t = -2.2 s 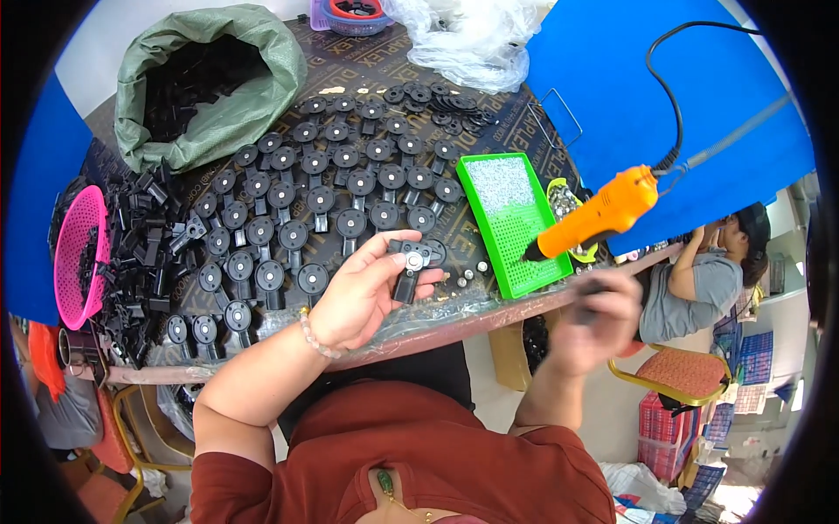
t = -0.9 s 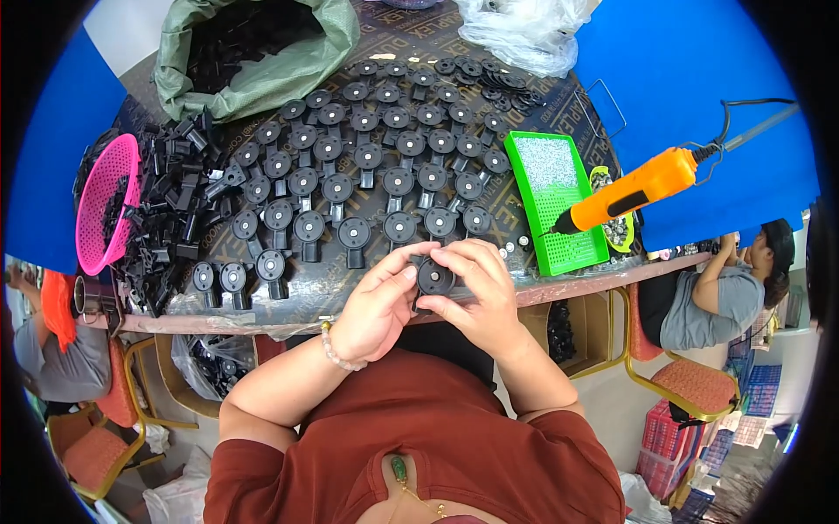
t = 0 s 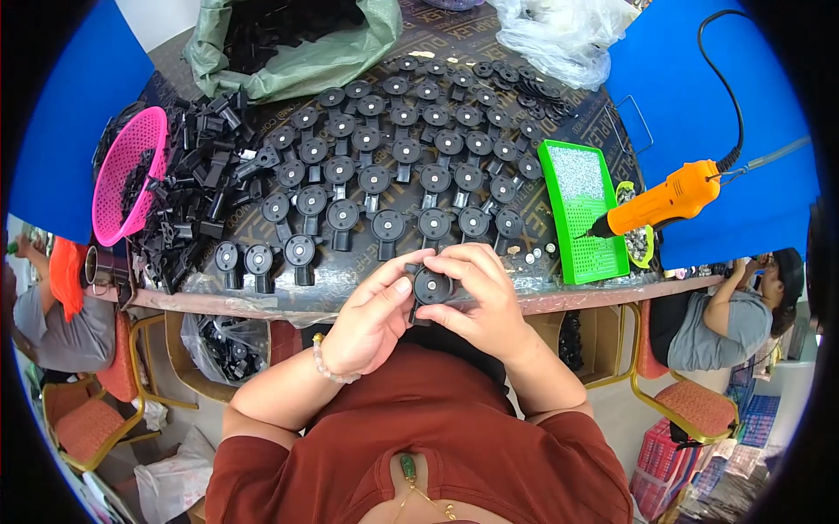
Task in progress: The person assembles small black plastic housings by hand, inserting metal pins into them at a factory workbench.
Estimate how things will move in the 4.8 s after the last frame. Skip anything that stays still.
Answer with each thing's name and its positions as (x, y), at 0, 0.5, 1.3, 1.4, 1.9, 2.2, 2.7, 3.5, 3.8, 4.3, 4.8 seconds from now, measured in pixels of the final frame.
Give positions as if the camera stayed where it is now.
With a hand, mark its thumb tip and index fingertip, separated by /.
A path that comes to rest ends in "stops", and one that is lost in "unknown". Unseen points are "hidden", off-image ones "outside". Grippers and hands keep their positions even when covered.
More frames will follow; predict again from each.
black plastic housing: (418, 297) (360, 285) (341, 281) stops
round black plastic cap: (433, 284) (364, 265) (341, 261) stops
black plastic housing: (256, 159) (256, 159) (256, 159) (247, 153) (532, 196) (520, 219) (514, 236) (510, 249) stops
small metal pin: hidden hidden hidden hidden hidden (538, 252) (548, 249) (508, 256) stops
small metal pin: (431, 284) (364, 265) (340, 261) stops
left hand: (405, 278)/(428, 252) (311, 314)/(290, 267) (250, 166)/(256, 142) (236, 169)/(242, 123) (518, 225)/(516, 160) (510, 234)/(514, 208) (514, 262)/(520, 212) (513, 254)/(514, 234) stops
right hand: (421, 318)/(430, 261) (370, 289)/(363, 248) (476, 274)/(478, 250) (558, 256)/(561, 242) (529, 266)/(530, 266) (545, 260)/(549, 257) (535, 246)/(541, 242) (576, 135)/(580, 127) (522, 116)/(533, 107) (572, 149)/(582, 137) (585, 125)/(586, 111)

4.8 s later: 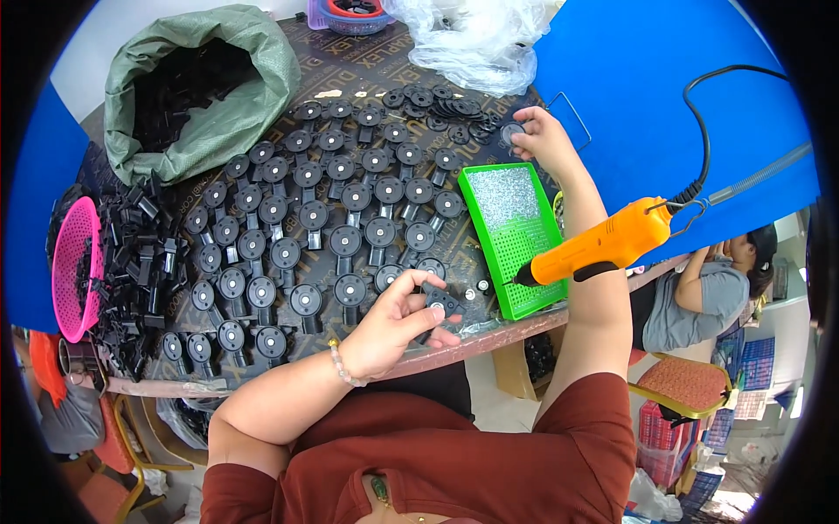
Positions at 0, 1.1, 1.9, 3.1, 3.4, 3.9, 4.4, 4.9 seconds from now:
black plastic housing: (440, 304) (407, 352) (404, 364) (423, 329) (441, 298) (463, 257) stops
round black plastic cap: (513, 135) (419, 345) (413, 343) (437, 325) (448, 283) (460, 232) stops
small metal pin: (437, 308) (418, 336) (414, 336) hidden hidden hidden (461, 235) (461, 235)
left hand: (442, 311)/(444, 287) (405, 356)/(398, 318) (401, 360)/(399, 321) (411, 359)/(408, 317) (405, 362)/(406, 323) (367, 373)/(380, 339) (181, 249)/(170, 231) (134, 247)/(124, 227)
right hand: (513, 138)/(513, 121) (414, 366)/(426, 322) (420, 369)/(425, 351) (445, 344)/(440, 309) (467, 251)/(461, 224) (464, 244)/(463, 212) (500, 204)/(510, 181) (461, 140)/(457, 121)

